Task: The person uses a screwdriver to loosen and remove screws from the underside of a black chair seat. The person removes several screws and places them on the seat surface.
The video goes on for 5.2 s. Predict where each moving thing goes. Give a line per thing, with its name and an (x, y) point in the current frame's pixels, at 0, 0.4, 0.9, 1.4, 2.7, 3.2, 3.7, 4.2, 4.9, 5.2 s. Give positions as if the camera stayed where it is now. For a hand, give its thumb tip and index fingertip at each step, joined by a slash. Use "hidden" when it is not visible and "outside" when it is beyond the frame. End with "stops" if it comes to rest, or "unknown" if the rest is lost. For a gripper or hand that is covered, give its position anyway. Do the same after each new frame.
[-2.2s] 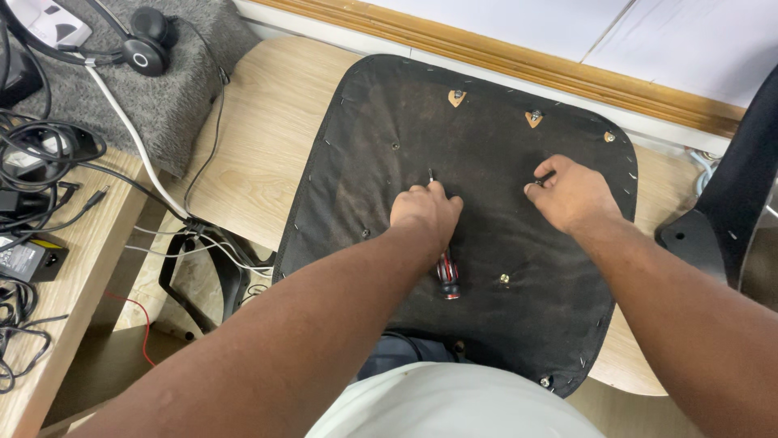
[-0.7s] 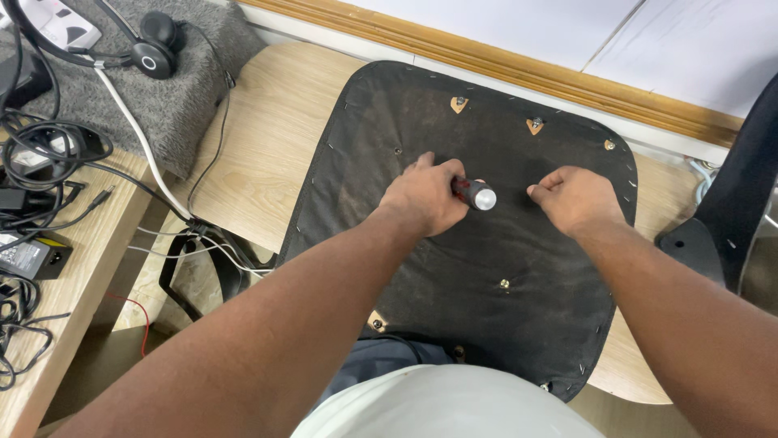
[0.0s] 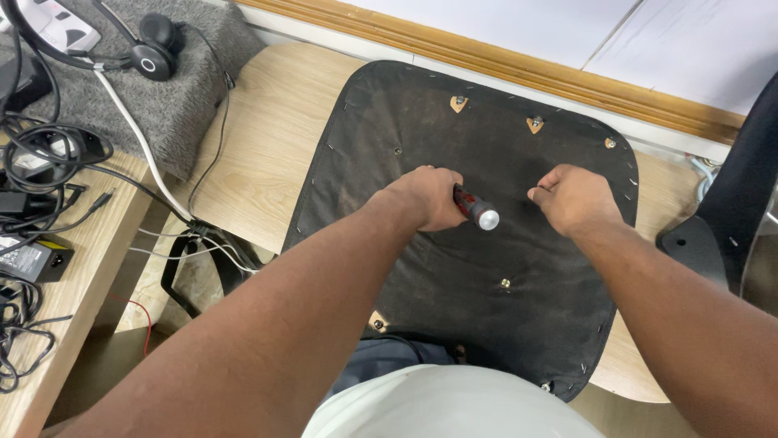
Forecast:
left hand: (463, 213)/(452, 205) (457, 214)/(453, 206) (452, 216)/(449, 209) (451, 213)/(446, 211) (451, 214)/(448, 206) stops

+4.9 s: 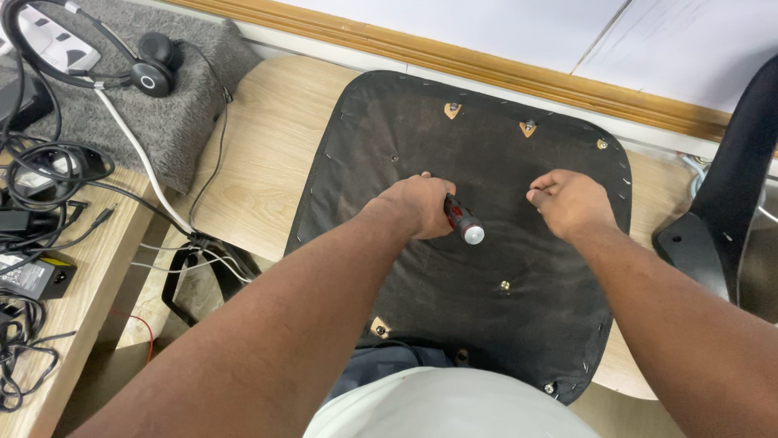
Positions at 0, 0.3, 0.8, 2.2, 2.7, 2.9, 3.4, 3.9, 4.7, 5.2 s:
red and black screwdriver: (453, 213) (452, 212) (451, 215) (448, 216) (488, 180) (521, 174) (601, 165) (608, 156) (607, 160) (597, 157)
left hand: (441, 222)/(440, 219) (442, 221)/(441, 215) (436, 223)/(439, 217) (435, 227)/(437, 217) (484, 192)/(468, 188) (514, 191)/(493, 185) (516, 240)/(537, 187) (512, 233)/(532, 188) stops
right hand: (530, 197)/(535, 194) (531, 195)/(541, 194) (531, 198)/(535, 192) (527, 194)/(528, 190) (496, 198)/(497, 142) (511, 181)/(518, 163) (616, 146)/(633, 124) (638, 130)/(660, 110) (635, 131)/(660, 112) (609, 141)/(631, 111)

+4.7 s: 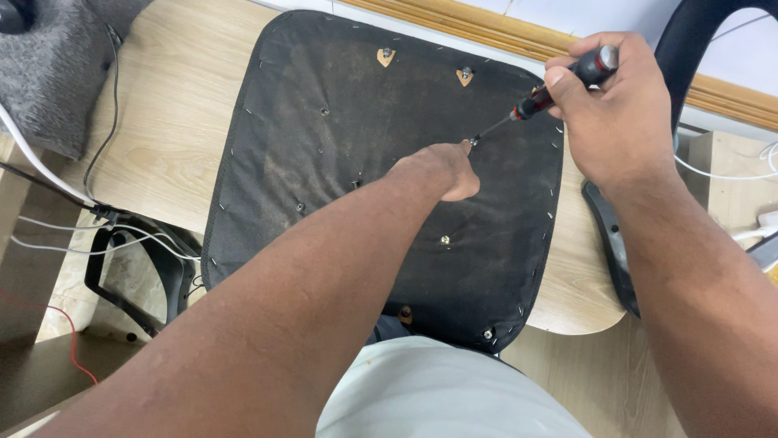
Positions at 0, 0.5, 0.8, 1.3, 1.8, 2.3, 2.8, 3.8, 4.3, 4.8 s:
red and black screwdriver: (530, 106) (520, 103) (516, 95) (503, 100) (505, 109) (496, 109) (484, 105) (500, 125) (498, 114) (501, 107)
black screw: (474, 140) (473, 144) (466, 141) (458, 140) (456, 143) (450, 148) (436, 151) (443, 156) (449, 151) (448, 144)
left hand: (447, 185)/(460, 140) (447, 187)/(463, 141) (428, 185)/(445, 148) (354, 190)/(391, 156) (355, 195)/(393, 162) (358, 187)/(389, 158) (346, 199)/(370, 161) unknown
right hand: (556, 73)/(579, 52) (531, 84)/(552, 50) (535, 91)/(547, 52) (515, 63)/(542, 69) (513, 61)/(556, 98) (509, 89)/(537, 70) (489, 57)/(535, 37) (505, 98)/(534, 127) (501, 104)/(518, 100) (504, 66)/(534, 105)

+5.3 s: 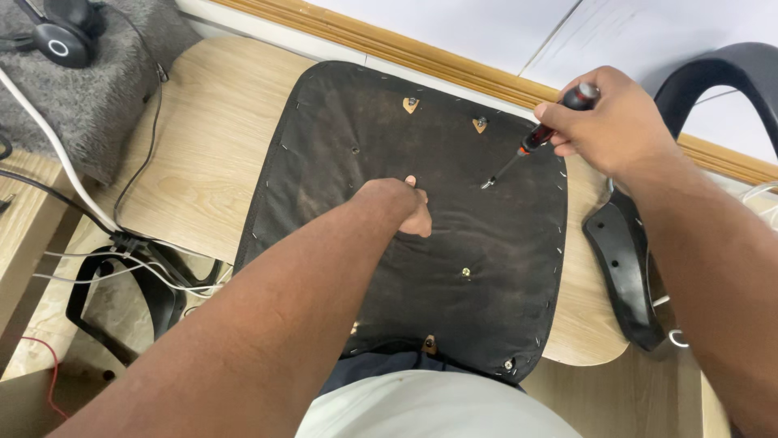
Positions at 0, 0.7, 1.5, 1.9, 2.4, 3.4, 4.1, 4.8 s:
red and black screwdriver: (536, 137) (531, 159) stops
right hand: (545, 113)/(564, 110) (534, 131)/(551, 122) (543, 108)/(557, 98) (550, 114)/(552, 110) (545, 122)/(563, 109) (539, 128)/(558, 100) (544, 134)/(567, 111) (539, 134)/(558, 105)

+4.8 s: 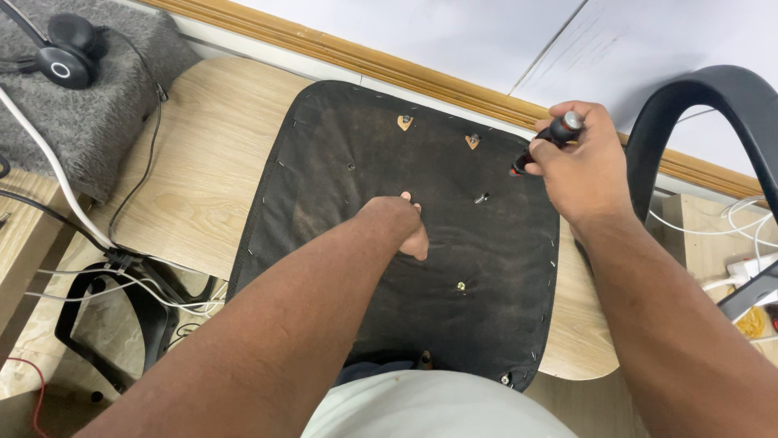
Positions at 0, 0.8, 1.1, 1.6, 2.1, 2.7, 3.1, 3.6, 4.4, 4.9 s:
right hand: (534, 139)/(552, 111) (529, 148)/(550, 124) (527, 148)/(540, 133) (526, 153)/(542, 139) (525, 153)/(539, 140) (510, 160)/(524, 164) (517, 187)/(521, 175) (519, 151)/(536, 163) (555, 150)/(564, 121) (550, 148)/(564, 127)

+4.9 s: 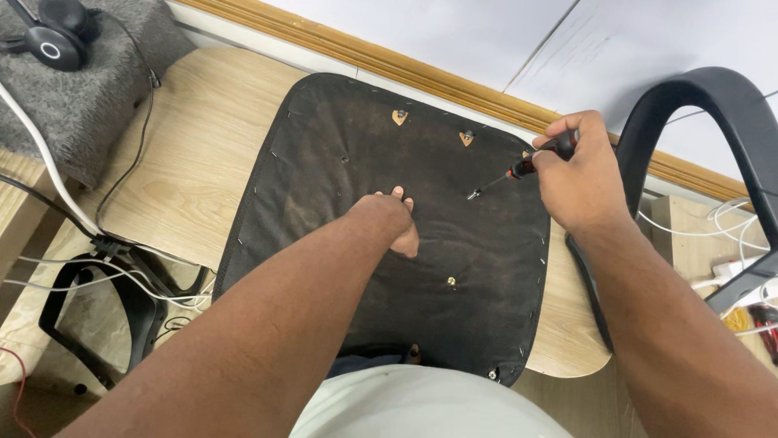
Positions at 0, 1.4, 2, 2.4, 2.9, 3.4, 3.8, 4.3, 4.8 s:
red and black screwdriver: (524, 167) (519, 165) (518, 166) (509, 167) (513, 166) (517, 168) (496, 163) (527, 163) (514, 154)
right hand: (541, 150)/(555, 130) (535, 130)/(564, 143) (522, 138)/(551, 154) (514, 147)/(537, 146) (522, 131)/(546, 153) (523, 150)/(543, 155) (497, 158)/(503, 157) (532, 147)/(559, 157) (520, 116)/(533, 103)

